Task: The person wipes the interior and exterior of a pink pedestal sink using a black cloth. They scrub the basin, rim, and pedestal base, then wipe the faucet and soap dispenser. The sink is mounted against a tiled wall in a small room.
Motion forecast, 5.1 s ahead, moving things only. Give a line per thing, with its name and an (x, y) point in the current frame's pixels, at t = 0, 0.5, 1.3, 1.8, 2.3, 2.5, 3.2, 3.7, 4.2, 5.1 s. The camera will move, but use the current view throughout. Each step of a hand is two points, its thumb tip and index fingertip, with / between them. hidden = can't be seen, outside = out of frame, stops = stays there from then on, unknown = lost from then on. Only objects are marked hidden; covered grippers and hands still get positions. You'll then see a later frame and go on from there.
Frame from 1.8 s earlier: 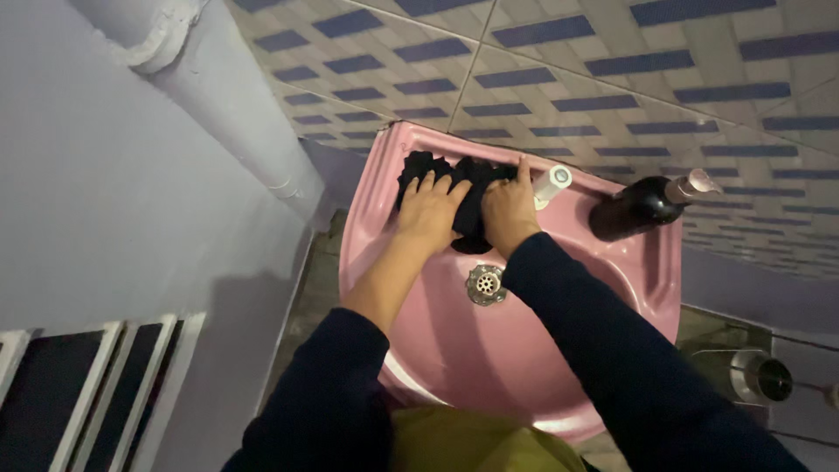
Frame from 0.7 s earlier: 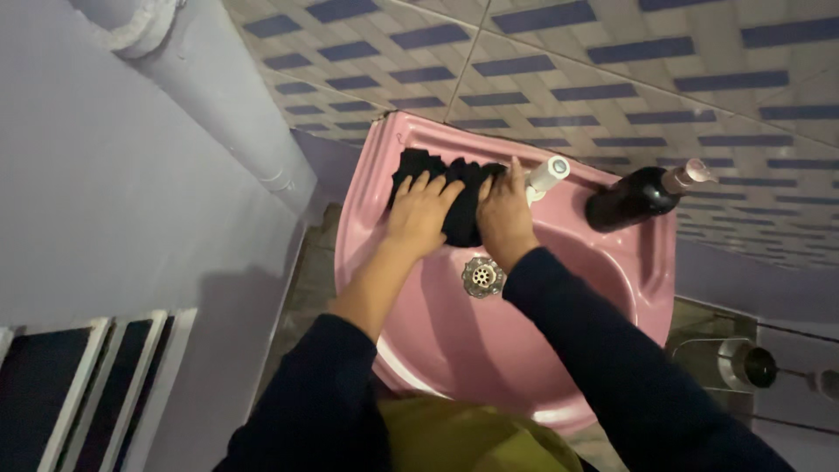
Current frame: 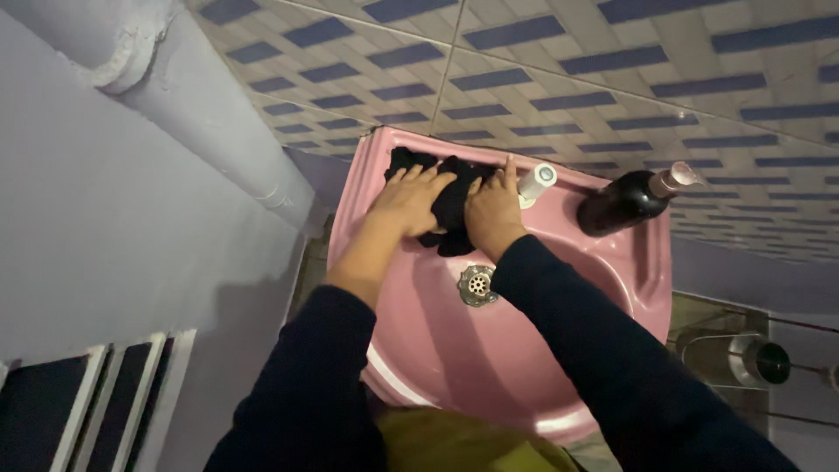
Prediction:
black cloth: (451, 194) (441, 226) (446, 216) (465, 162) (455, 162) (480, 167) (381, 140) (379, 141) (357, 248) (384, 163)
left hand: (438, 227)/(450, 173) (426, 270)/(448, 222) (423, 247)/(453, 205) (453, 169)/(466, 141) (441, 173)/(450, 146) (470, 181)/(481, 157) (366, 176)/(360, 117) (379, 174)/(351, 121) (347, 293)/(345, 242) (369, 189)/(363, 130)
right hand: (475, 202)/(481, 175) (475, 243)/(486, 228) (482, 231)/(486, 206) (491, 174)/(496, 158) (480, 184)/(477, 158) (502, 190)/(508, 162) (404, 181)/(410, 123) (394, 172)/(396, 121) (389, 265)/(377, 242) (404, 200)/(407, 168)

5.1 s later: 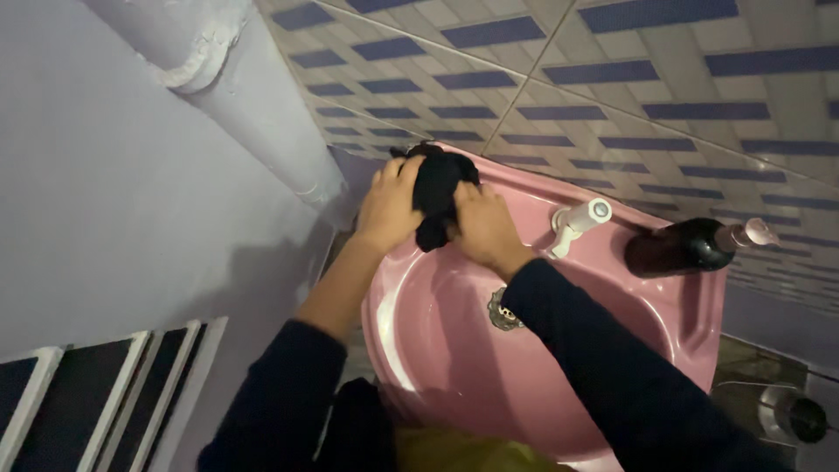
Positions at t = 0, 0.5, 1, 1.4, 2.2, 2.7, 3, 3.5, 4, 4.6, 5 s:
black cloth: (435, 187) (398, 279) (428, 328) (401, 249) (375, 312) (376, 305) (401, 402) (372, 332) (445, 437) (600, 415) (464, 397)
left hand: (417, 211)/(420, 153) (387, 330)/(389, 274) (426, 351)/(419, 284) (377, 276)/(394, 214) (373, 361)/(361, 308) (370, 340)/(368, 293) (383, 436)/(405, 383) (349, 349)/(363, 308) (422, 463)/(433, 409) (432, 340)/(442, 308) (436, 330)/(443, 295)
right hand: (450, 226)/(458, 195) (431, 311)/(416, 277) (462, 343)/(450, 316) (423, 287)/(402, 231) (394, 351)/(373, 308) (398, 339)/(381, 298) (415, 443)/(417, 389) (375, 371)/(382, 314) outside/(468, 421) (646, 468)/(633, 418) outside/(443, 395)

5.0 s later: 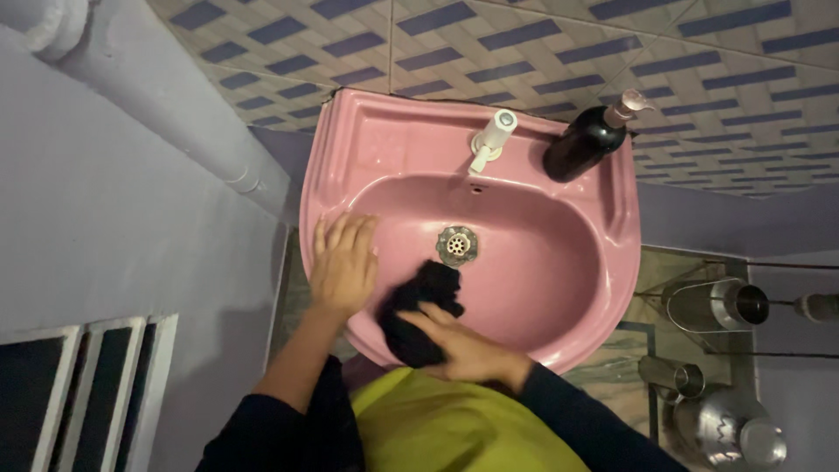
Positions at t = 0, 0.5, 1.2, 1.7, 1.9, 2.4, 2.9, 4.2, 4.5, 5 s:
black cloth: (419, 309) (463, 313) (568, 273) (615, 300) (686, 249) (616, 202) (609, 207) (596, 209) (596, 220) (599, 281)
left hand: (377, 253)/(375, 217) (376, 253)/(376, 217) (384, 253)/(389, 216) (513, 215)/(526, 178) (548, 196)/(562, 156) (544, 213)/(558, 179) (544, 208)/(556, 177) (475, 151)/(476, 143) (479, 149)/(480, 141) (598, 175)/(599, 95)
right hand: (420, 378)/(399, 312) (516, 389)/(489, 339) (613, 296)/(638, 255) (660, 324)/(707, 279) (737, 250)/(810, 223) (621, 156)/(666, 105) (619, 176)/(653, 130) (611, 160)/(667, 128) (612, 196)/(666, 163) (601, 303)/(640, 254)

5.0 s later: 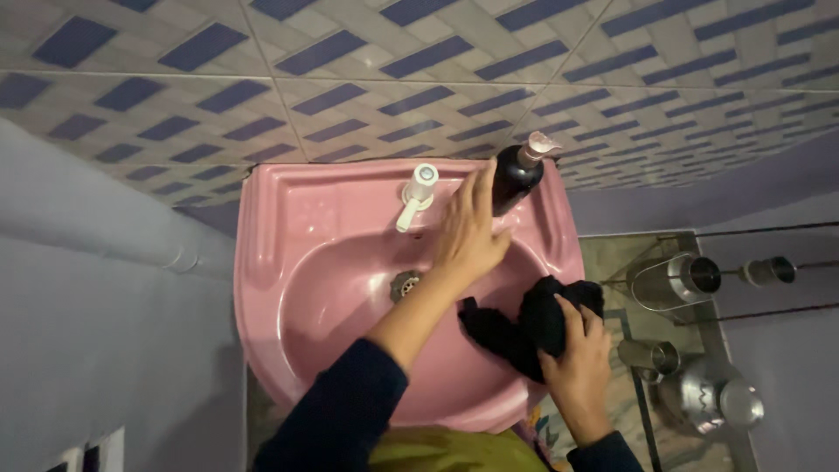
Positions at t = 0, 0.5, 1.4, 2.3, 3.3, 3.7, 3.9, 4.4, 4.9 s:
black cloth: (535, 328) (520, 266) (465, 249) (450, 253) (360, 269) (342, 252) (344, 252) (343, 254) (314, 274)
dark soap bottle with pink pump: (514, 177) (498, 192) (310, 178) (291, 188) stops
left hand: (509, 229)/(487, 161) (509, 213)/(486, 158) (333, 192)/(279, 150) (290, 272)/(239, 231) (279, 264)/(230, 230) (281, 265)/(230, 231) (281, 263)/(232, 230) (280, 264)/(231, 231) (269, 262)/(230, 232)
right hand: (542, 349)/(565, 296) (520, 255)/(551, 216) (440, 253)/(436, 207) (441, 241)/(427, 195) (367, 283)/(338, 235) (348, 221)/(321, 180) (355, 230)/(323, 194) (349, 254)/(321, 210) (319, 296)/(273, 255)

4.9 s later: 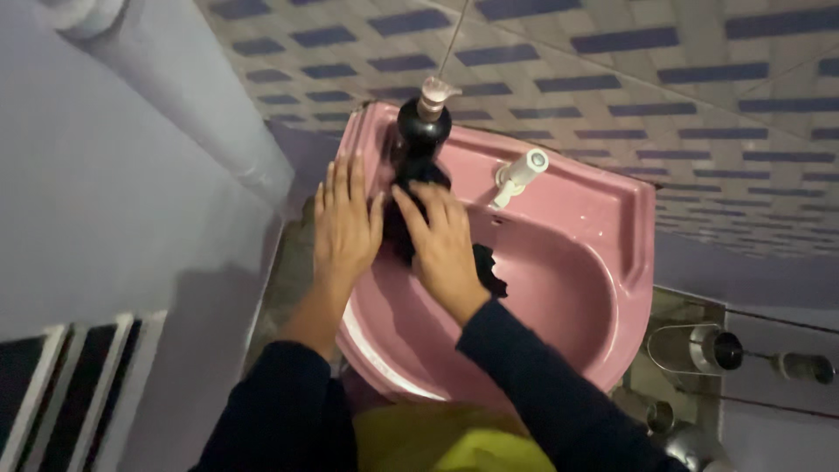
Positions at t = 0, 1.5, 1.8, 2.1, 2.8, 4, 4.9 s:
black cloth: (430, 226) (442, 236) (452, 245) (507, 242) (536, 237) (556, 253) (560, 270)
right hand: (423, 248)/(402, 194) (473, 244)/(476, 190) (500, 255)/(491, 203) (553, 240)/(562, 195) (577, 242)/(594, 188) (546, 252)/(597, 212) (586, 289)/(590, 254)

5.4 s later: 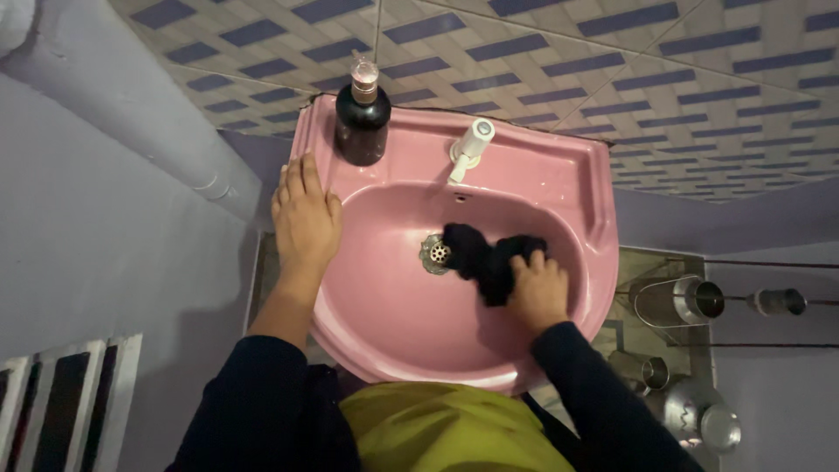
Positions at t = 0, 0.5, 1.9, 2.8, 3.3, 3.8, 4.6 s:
black cloth: (494, 261) (542, 221) (527, 262) (410, 295) (476, 272) (395, 278) (409, 290)
right hand: (517, 288)/(518, 266) (603, 232)/(612, 190) (603, 304)/(592, 277) (404, 384)/(398, 326) (520, 283)/(509, 250) (410, 309)/(413, 265) (403, 315)/(430, 270)

